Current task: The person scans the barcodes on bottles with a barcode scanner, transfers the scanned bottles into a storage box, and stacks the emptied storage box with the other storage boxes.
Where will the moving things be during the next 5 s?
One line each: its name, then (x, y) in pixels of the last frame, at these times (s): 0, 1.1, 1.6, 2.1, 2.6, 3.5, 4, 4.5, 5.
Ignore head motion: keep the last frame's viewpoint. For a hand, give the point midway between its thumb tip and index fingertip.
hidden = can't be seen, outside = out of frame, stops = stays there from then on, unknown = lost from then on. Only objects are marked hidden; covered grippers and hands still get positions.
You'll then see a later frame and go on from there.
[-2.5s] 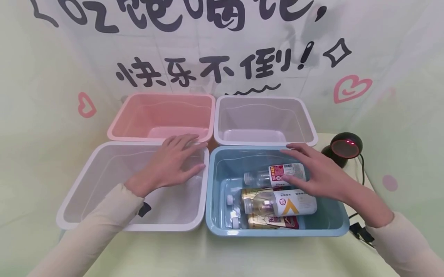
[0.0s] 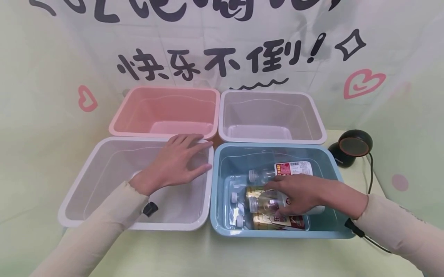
clear bottle with white and orange label: (286, 202) (288, 196) (301, 184) (320, 168) (348, 164) (357, 161) (360, 161) stops
right hand: (263, 202) (265, 197) (279, 183) (304, 166) (334, 157) (348, 152) (355, 152) stops

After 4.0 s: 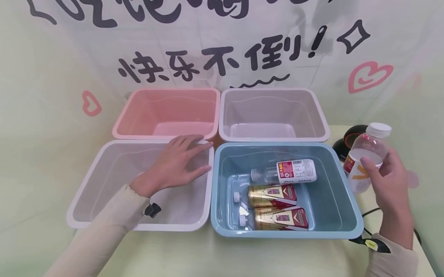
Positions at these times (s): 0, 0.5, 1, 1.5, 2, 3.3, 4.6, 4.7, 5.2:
right hand: (360, 150) (362, 147) (361, 148) (371, 147) (375, 147) (371, 149) (369, 148) stops

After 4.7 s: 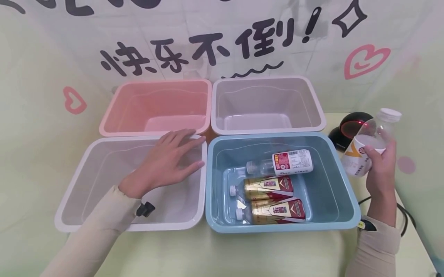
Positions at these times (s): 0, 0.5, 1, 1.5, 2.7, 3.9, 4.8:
clear bottle with white and orange label: (369, 144) (368, 143) (367, 144) (368, 145) (373, 145) (352, 118) (342, 99)
right hand: (366, 137) (363, 137) (363, 138) (365, 139) (371, 138) (344, 110) (331, 93)

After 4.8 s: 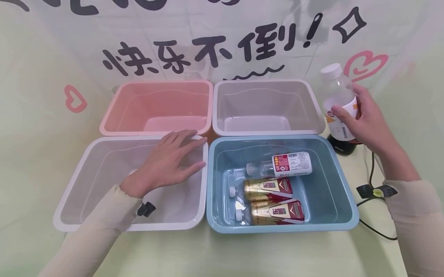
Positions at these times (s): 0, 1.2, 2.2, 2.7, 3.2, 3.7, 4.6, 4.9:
clear bottle with white and orange label: (342, 104) (294, 98) (268, 95) (262, 124) stops
right hand: (331, 97) (282, 95) (259, 97) (256, 98) (258, 109) (259, 118) (257, 145) (251, 156)

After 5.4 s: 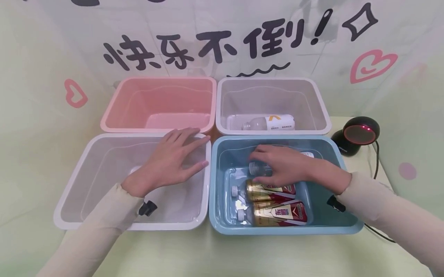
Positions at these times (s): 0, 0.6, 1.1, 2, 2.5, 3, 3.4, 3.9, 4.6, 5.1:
bottle with gold and red label: (266, 190) (266, 190) (264, 191) (266, 188) (267, 184) (273, 182) (281, 177) (295, 168) (341, 142) (365, 138)
right hand: (245, 173) (237, 188) (240, 194) (239, 189) (241, 181) (246, 174) (253, 162) (272, 152) (330, 128) (358, 125)

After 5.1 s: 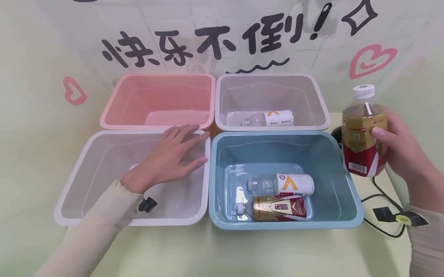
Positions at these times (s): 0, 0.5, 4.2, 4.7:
bottle with gold and red label: (364, 134) (374, 144) (373, 141) hidden
right hand: (358, 120) (373, 128) (373, 133) unknown

